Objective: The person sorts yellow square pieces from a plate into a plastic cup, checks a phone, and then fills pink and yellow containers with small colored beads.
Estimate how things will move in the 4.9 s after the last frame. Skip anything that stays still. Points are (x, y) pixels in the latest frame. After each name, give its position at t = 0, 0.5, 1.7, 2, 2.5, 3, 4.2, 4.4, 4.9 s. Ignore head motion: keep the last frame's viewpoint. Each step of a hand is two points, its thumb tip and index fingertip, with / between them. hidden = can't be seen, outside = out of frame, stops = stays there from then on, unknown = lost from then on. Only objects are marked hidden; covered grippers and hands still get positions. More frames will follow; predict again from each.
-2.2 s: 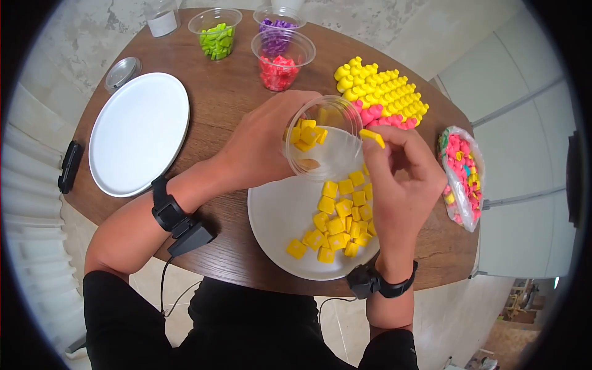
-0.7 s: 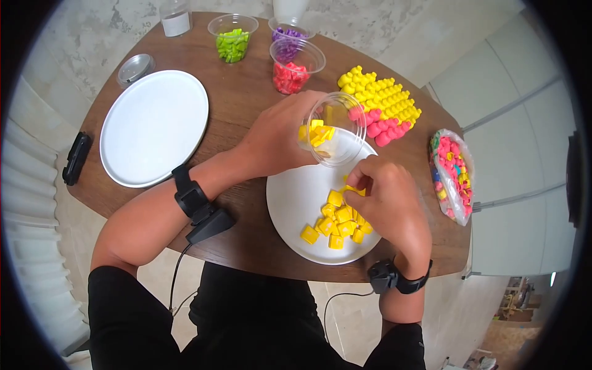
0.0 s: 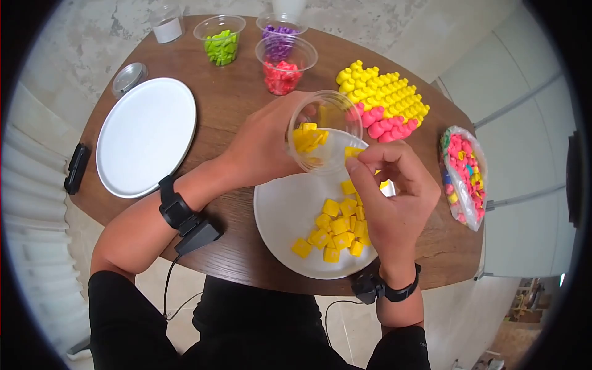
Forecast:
clear plastic cup with yellow tiles: (322, 133) (329, 135) (328, 135) (328, 135) (329, 136) (328, 135) (306, 118) (305, 114) (285, 120)
yellow square tile: (353, 154) (335, 152) (330, 144) (331, 145) (316, 147) hidden hidden hidden hidden
left hand: (314, 160)/(318, 101) (313, 165)/(319, 104) (313, 164)/(317, 110) (313, 164)/(318, 109) (313, 165)/(318, 110) (314, 164)/(317, 110) (316, 171)/(336, 73) (316, 174)/(336, 48) (219, 294)/(217, 275)
right hand: (353, 162)/(364, 161) (345, 165)/(349, 156) (337, 169)/(340, 151) (337, 170)/(340, 153) (360, 163)/(362, 150) (342, 168)/(344, 158) (361, 153)/(360, 151) (357, 151)/(356, 151) (336, 153)/(338, 153)

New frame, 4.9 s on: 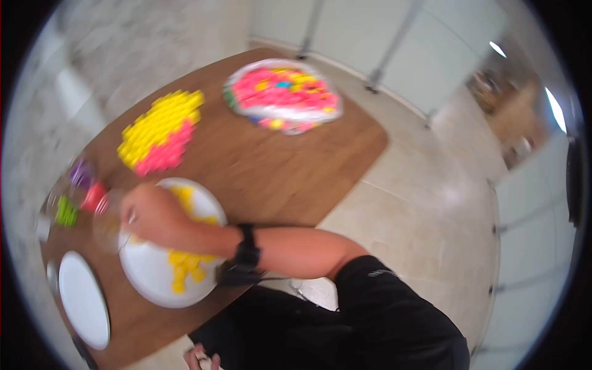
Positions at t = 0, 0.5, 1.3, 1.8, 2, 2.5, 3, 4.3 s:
clear plastic cup with yellow tiles: (117, 222) (127, 215) (123, 221) stops
left hand: (214, 353)/(197, 343) outside outside outside outside outside outside outside
right hand: (129, 222)/(132, 219) (132, 208)/(131, 205) (122, 203)/(123, 195) outside outside outside outside outside

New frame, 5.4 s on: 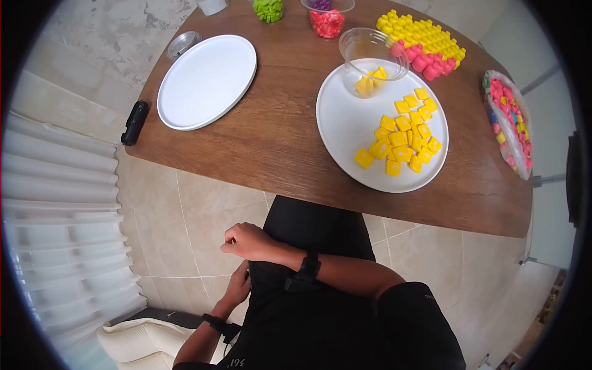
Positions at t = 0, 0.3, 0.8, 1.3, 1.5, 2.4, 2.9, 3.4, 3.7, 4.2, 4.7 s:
orange smartphone: hidden hidden hidden (212, 246) (236, 233) (246, 248) (236, 249) (239, 296) (242, 278) hidden hidden
left hand: (253, 276)/(253, 261) (257, 271)/(257, 260) (236, 288)/(237, 276) (198, 261)/(206, 251) (229, 253)/(236, 240) (268, 287)/(224, 245) (251, 270)/(228, 235) (245, 310)/(239, 276) (257, 290)/(244, 254) (257, 265)/(244, 240) (269, 260)/(265, 240)
right hand: (224, 249)/(231, 247) (223, 246)/(229, 244) (222, 222)/(229, 225) (225, 201)/(218, 206) (241, 184)/(234, 190) (233, 211)/(219, 217) (221, 221)/(225, 214) (224, 234)/(229, 223) (227, 233)/(231, 226) (252, 259)/(257, 250) (266, 227)/(269, 226)

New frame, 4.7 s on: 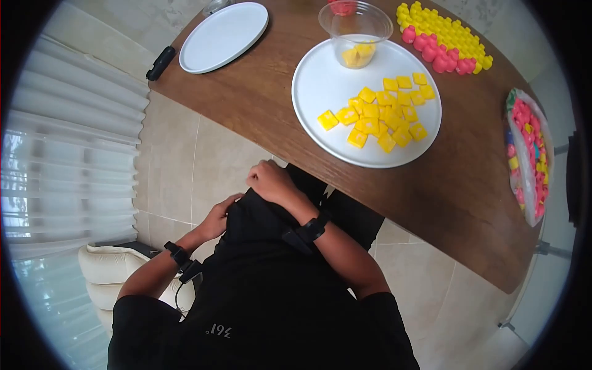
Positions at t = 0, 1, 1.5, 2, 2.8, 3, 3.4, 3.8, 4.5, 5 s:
clear plastic cup with yellow tiles: (355, 34) (355, 34) (355, 34) (355, 34) (355, 34) (355, 34) (365, 33) (372, 36) (376, 43) (372, 42)
yellow square tile: hidden hidden hidden (421, 79) (421, 79) (421, 79) (423, 81) (423, 80) (401, 37) (387, 41)
left hand: (242, 214)/(246, 194) (247, 201)/(254, 193) (243, 203)/(250, 200) (233, 202)/(235, 201) (197, 141)/(177, 67) (285, 75)/outside (353, 68)/(374, 21) (362, 70)/(380, 22) (360, 79)/(381, 26) (357, 79)/(379, 25)
right hand: (247, 180)/(252, 181) (256, 189)/(258, 188) (256, 196)/(259, 193) (257, 191)/(258, 188) (214, 204)/(220, 199) (307, 199)/(321, 196) (430, 81)/(427, 73) (430, 85)/(426, 75) (402, 44)/(406, 29) (393, 50)/(394, 34)

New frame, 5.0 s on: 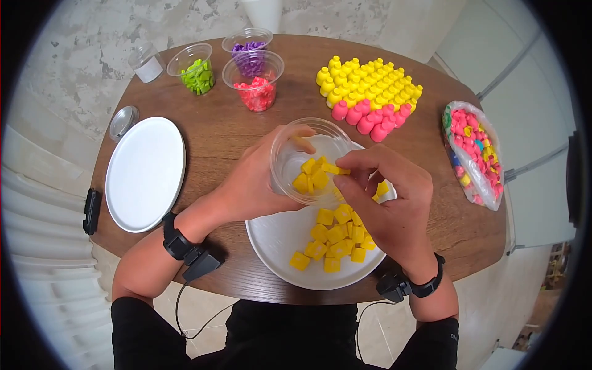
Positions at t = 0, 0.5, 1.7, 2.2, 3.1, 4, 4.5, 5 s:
yellow square tile: hidden hidden (350, 184) (351, 186) (366, 160) (333, 168) stops
right hand: (343, 179)/(343, 164) (349, 174)/(348, 159) (348, 193)/(354, 174) (351, 196)/(359, 179) (367, 164)/(377, 160) (336, 183)/(343, 169) (339, 178)/(345, 164) (339, 177)/(344, 164)

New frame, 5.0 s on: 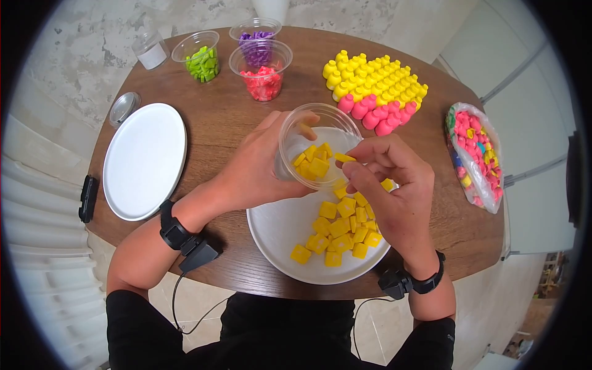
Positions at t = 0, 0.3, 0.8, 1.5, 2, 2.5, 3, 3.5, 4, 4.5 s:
yellow square tile: hidden hidden hidden hidden hidden (341, 191) (341, 191) (350, 199) (358, 177) (367, 150)
left hand: (306, 189)/(313, 116) (305, 189)/(311, 115) (307, 187)/(313, 115) (305, 188)/(312, 115) (306, 189)/(312, 114) (305, 189)/(312, 119) (308, 188)/(313, 127) (308, 188)/(312, 136) (308, 189)/(313, 133) (306, 188)/(311, 122)
right hand: (346, 169)/(352, 157) (346, 170)/(352, 156) (347, 168)/(353, 152) (347, 168)/(353, 152) (350, 169)/(353, 153) (362, 161)/(367, 149) (344, 199)/(354, 184) (344, 205)/(349, 188) (355, 193)/(353, 179) (378, 159)/(373, 150)

